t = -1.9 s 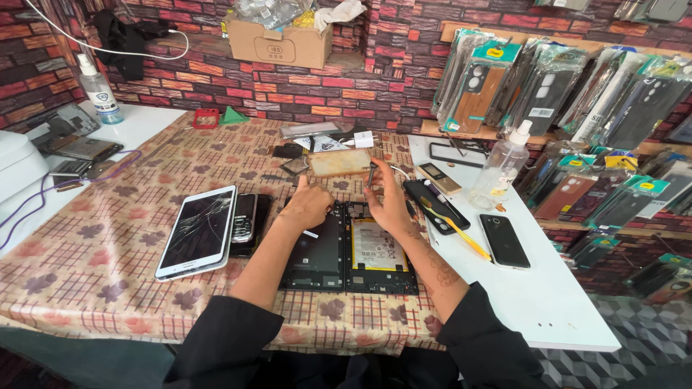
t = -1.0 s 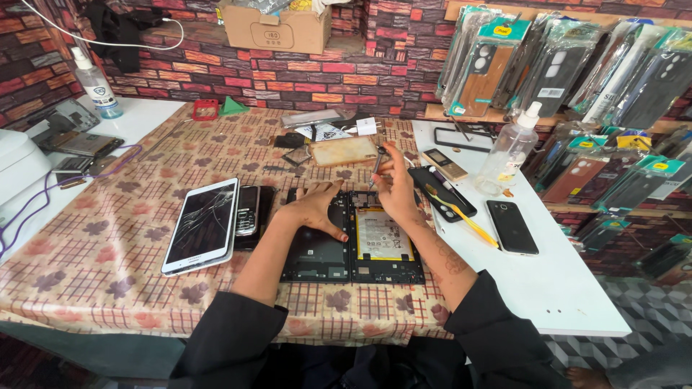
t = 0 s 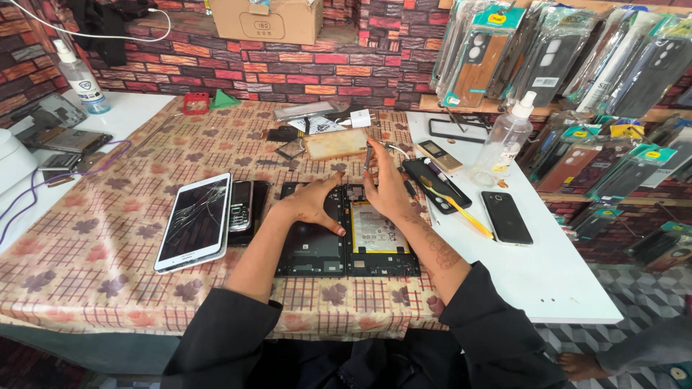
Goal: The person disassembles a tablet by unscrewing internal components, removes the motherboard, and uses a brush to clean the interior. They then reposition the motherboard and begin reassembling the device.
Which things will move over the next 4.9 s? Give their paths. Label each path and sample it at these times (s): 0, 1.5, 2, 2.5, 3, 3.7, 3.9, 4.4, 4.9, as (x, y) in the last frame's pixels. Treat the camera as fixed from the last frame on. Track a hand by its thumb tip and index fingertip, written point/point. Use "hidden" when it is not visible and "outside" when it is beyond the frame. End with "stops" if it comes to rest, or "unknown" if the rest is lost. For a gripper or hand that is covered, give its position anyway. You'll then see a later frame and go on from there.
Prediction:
left hand: (339, 237)/(338, 173) (338, 237)/(342, 178) (338, 236)/(340, 184) (340, 234)/(342, 186) (364, 222)/(358, 188) (361, 225)/(356, 190) (360, 227)/(355, 191) (329, 187)/(317, 148) (326, 197)/(315, 152)

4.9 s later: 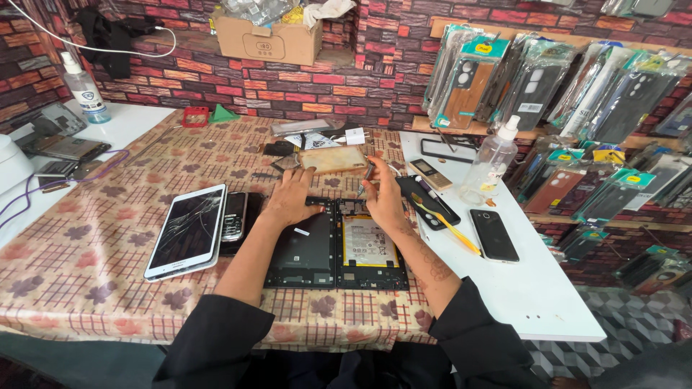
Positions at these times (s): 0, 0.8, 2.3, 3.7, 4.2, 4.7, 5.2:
left hand: (321, 210)/(311, 167) (340, 217)/(337, 198) (352, 224)/(347, 203) (349, 215)/(347, 202) (349, 215)/(347, 203) (349, 215)/(347, 203) (339, 205)/(338, 201)

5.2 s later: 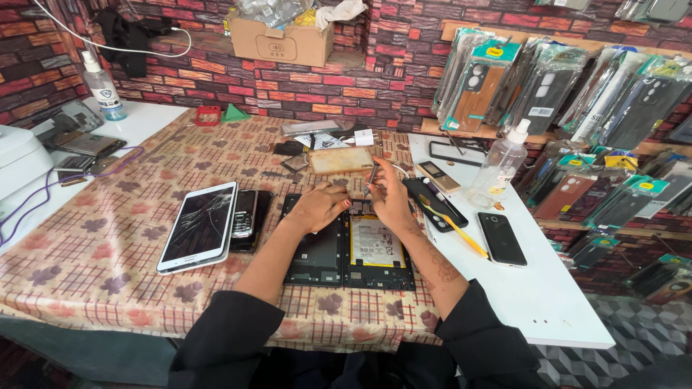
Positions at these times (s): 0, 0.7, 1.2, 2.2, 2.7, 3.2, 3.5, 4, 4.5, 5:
small silver precision screwdriver: (371, 179) (362, 181) (361, 181) (358, 183) (349, 182) (359, 181) (357, 182) (358, 181) (350, 182) (352, 183)
left hand: (348, 204)/(348, 201) (343, 199)/(337, 204) (345, 198)/(337, 206) (347, 197)/(337, 198) (346, 195)/(339, 202) (348, 196)/(336, 202) (347, 193)/(337, 196) (333, 206)/(342, 201) (340, 206)/(339, 205) (332, 203)/(336, 202)
right hand: (372, 187)/(374, 159) (361, 191)/(365, 160) (360, 189)/(369, 162) (351, 189)/(366, 163) (346, 191)/(355, 164) (351, 188)/(368, 161) (352, 191)/(363, 161) (353, 190)/(363, 159) (348, 195)/(351, 163) (348, 195)/(354, 161)

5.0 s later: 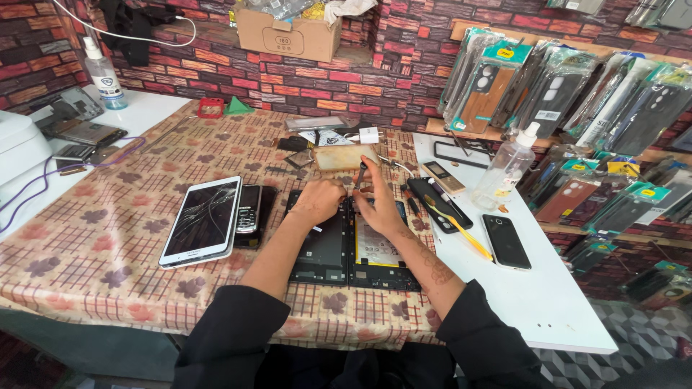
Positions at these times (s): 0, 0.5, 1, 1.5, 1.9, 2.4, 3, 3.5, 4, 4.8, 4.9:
small silver precision screwdriver: (359, 179) (364, 179) (365, 180) (364, 179) (364, 179) (365, 180) (360, 180) (365, 180) (365, 180) (377, 174) (380, 176)
right hand: (355, 191)/(362, 158) (362, 189)/(370, 157) (360, 188)/(371, 157) (359, 186)/(370, 157) (361, 186)/(370, 156) (362, 184)/(369, 160) (355, 187)/(363, 161) (361, 187)/(369, 156) (366, 188)/(369, 159) (377, 185)/(388, 152) (379, 186)/(389, 153)

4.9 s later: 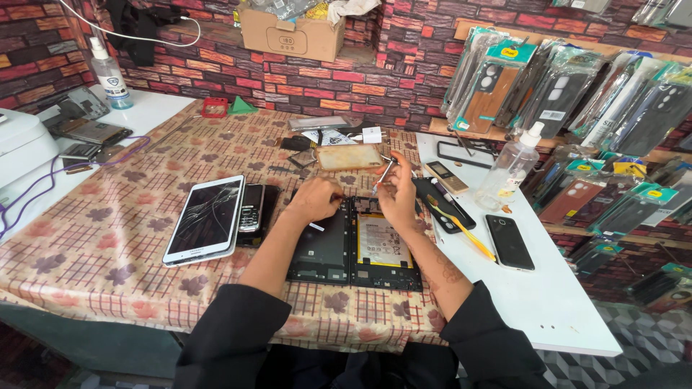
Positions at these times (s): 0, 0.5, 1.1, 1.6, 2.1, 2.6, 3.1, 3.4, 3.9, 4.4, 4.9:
small silver precision screwdriver: (383, 176) (388, 188) (403, 177) (388, 177) (386, 176) (382, 175) (392, 177) (390, 176) (391, 174) stops
left hand: (337, 201)/(338, 198) (343, 206)/(343, 196) (357, 214)/(358, 210) (362, 218)/(357, 212) (355, 213)/(358, 212) (359, 214)/(359, 214) (362, 214)/(364, 214) (361, 212)/(362, 211) (362, 210)/(361, 205) (362, 211)/(362, 207) (343, 205)/(359, 200)
right hand: (381, 187)/(391, 154) (388, 189)/(401, 163) (399, 180)/(418, 159) (383, 178)/(395, 153) (385, 181)/(392, 154) (374, 182)/(385, 153) (380, 187)/(399, 155) (380, 186)/(399, 155) (379, 185)/(400, 153) stops

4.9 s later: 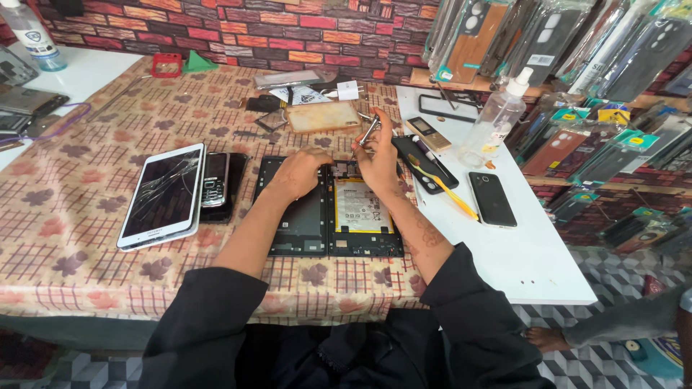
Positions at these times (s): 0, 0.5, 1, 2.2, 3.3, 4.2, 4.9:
small silver precision screwdriver: (368, 133) (362, 136) (362, 137) (352, 134) (351, 138) (360, 136) (360, 136)
left hand: (313, 170)/(330, 163) (312, 178)/(334, 171) (315, 176)/(335, 173) (317, 176)/(339, 169) (320, 178)/(341, 172) (322, 179)/(336, 175) (338, 181)/(335, 173)
right hand: (356, 146)/(376, 108) (357, 148)/(371, 109) (354, 147)/(370, 109) (345, 143)/(360, 112) (349, 149)/(351, 118) (356, 143)/(363, 111) (358, 146)/(363, 113)

